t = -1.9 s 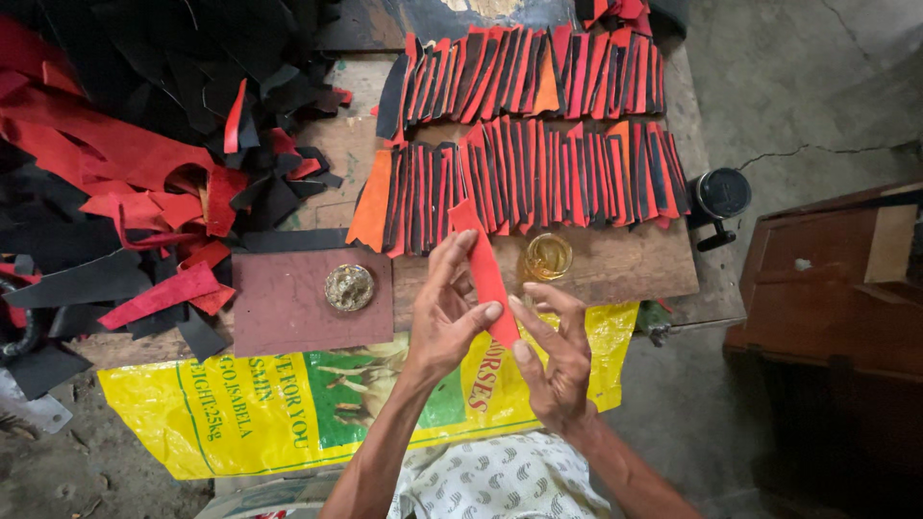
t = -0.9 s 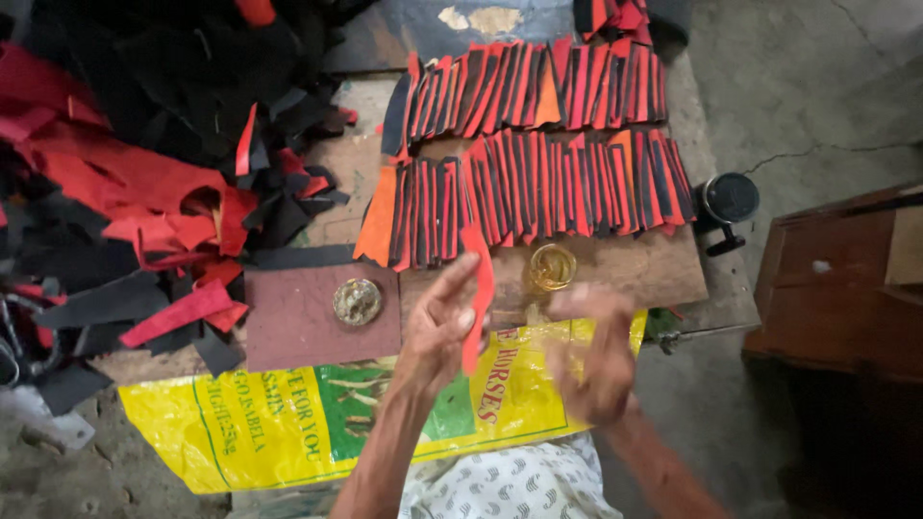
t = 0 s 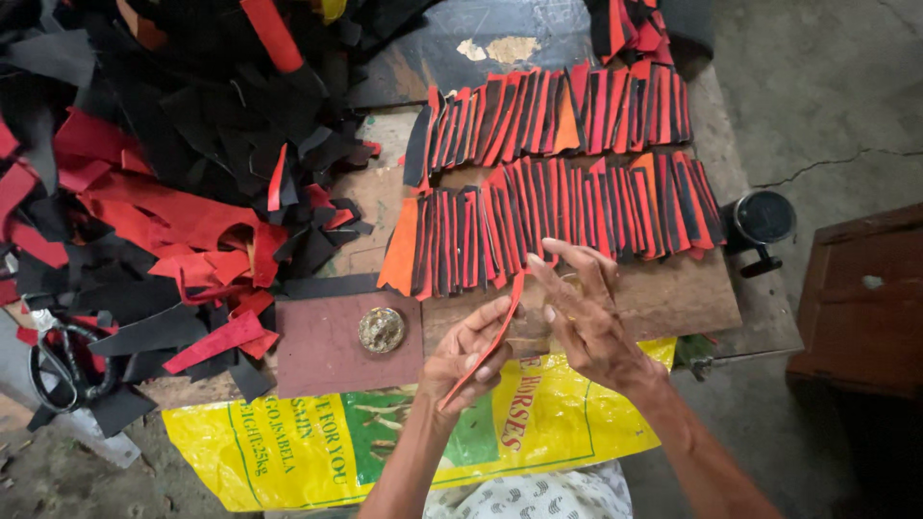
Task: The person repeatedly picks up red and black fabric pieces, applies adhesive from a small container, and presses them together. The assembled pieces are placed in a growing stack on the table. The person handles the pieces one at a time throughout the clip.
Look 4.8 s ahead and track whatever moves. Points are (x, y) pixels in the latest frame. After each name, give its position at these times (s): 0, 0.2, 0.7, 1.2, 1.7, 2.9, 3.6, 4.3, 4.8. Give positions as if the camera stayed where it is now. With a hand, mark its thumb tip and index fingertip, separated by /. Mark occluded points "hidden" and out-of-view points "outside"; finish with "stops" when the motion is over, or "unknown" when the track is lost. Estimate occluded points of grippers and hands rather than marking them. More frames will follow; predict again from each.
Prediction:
red fabric strip: (493, 343) (491, 342) (402, 145) (413, 152) stops
black fabric strip: (598, 29) (598, 29) (598, 29) (598, 29) (598, 29) (588, 14) (505, 247) (493, 322) (485, 332)
left hand: (475, 361)/(509, 302) (480, 354)/(495, 304) (400, 163)/(403, 125) (406, 162)/(413, 126) (417, 181)/(405, 121) (384, 234)/(385, 204) (494, 258)/(491, 238) (502, 341)/(488, 280) (491, 351)/(478, 290)
right hand: (552, 306)/(531, 258) (605, 252)/(608, 202) (550, 246)/(552, 188) (570, 216)/(574, 169) (627, 45)/outside (601, 47)/outside (520, 261)/(549, 195) (599, 330)/(589, 293) (582, 338)/(569, 305)

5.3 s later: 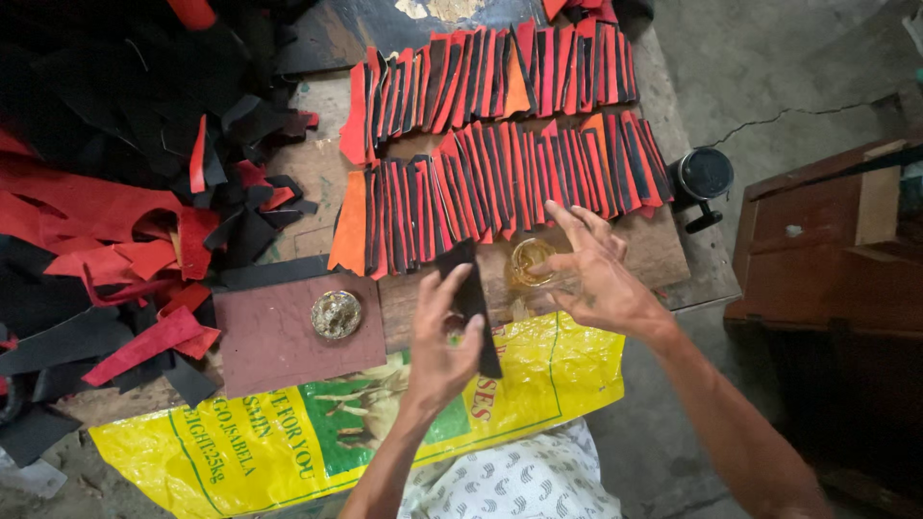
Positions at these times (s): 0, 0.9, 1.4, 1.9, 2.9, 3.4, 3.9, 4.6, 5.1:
black fabric strip: (473, 307) (496, 235) (503, 346) (500, 353) (490, 338) (486, 334) (470, 326) (433, 282) (429, 277)
left hand: (479, 319)/(465, 267) (532, 299)/(498, 244) (504, 338)/(498, 280) (500, 341)/(497, 277) (491, 328)/(486, 265) (489, 321)/(482, 251) (471, 308)/(457, 239) (453, 286)/(428, 223) (447, 284)/(420, 222)
right hand: (554, 303)/(532, 272) (661, 276)/(655, 261) (525, 305)/(533, 263) (522, 305)/(517, 270) (517, 302)/(509, 262) (531, 314)/(515, 290) (495, 324)/(489, 278) (467, 299)/(455, 250) (487, 322)/(465, 305)

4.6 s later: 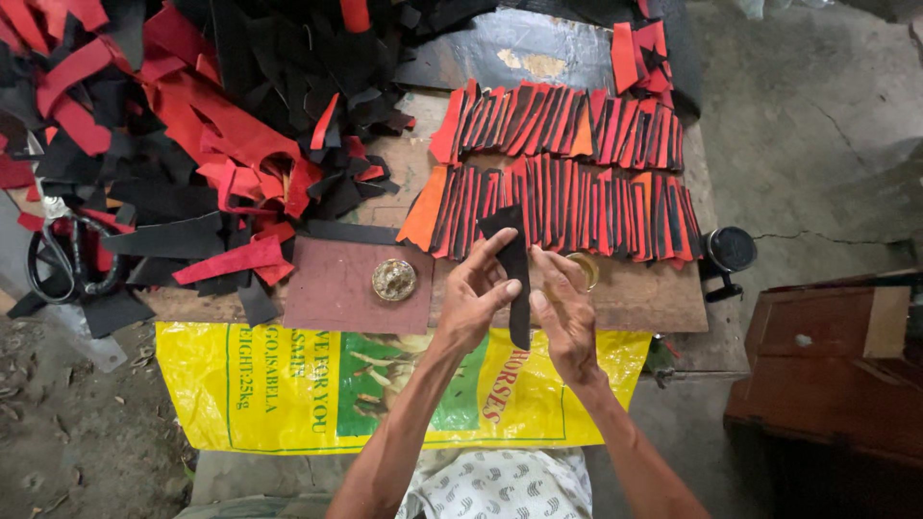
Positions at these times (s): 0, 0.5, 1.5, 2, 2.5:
black fabric strip: (515, 274) (512, 269) (508, 255) (499, 248) (499, 240)
left hand: (524, 285)/(513, 231) (520, 282)/(507, 228) (517, 290)/(505, 237) (515, 285)/(497, 226) (517, 275)/(492, 223)
right hand: (539, 296)/(538, 253) (560, 312)/(545, 294) (542, 314)/(532, 280) (572, 318)/(549, 302) (549, 326)/(554, 291)

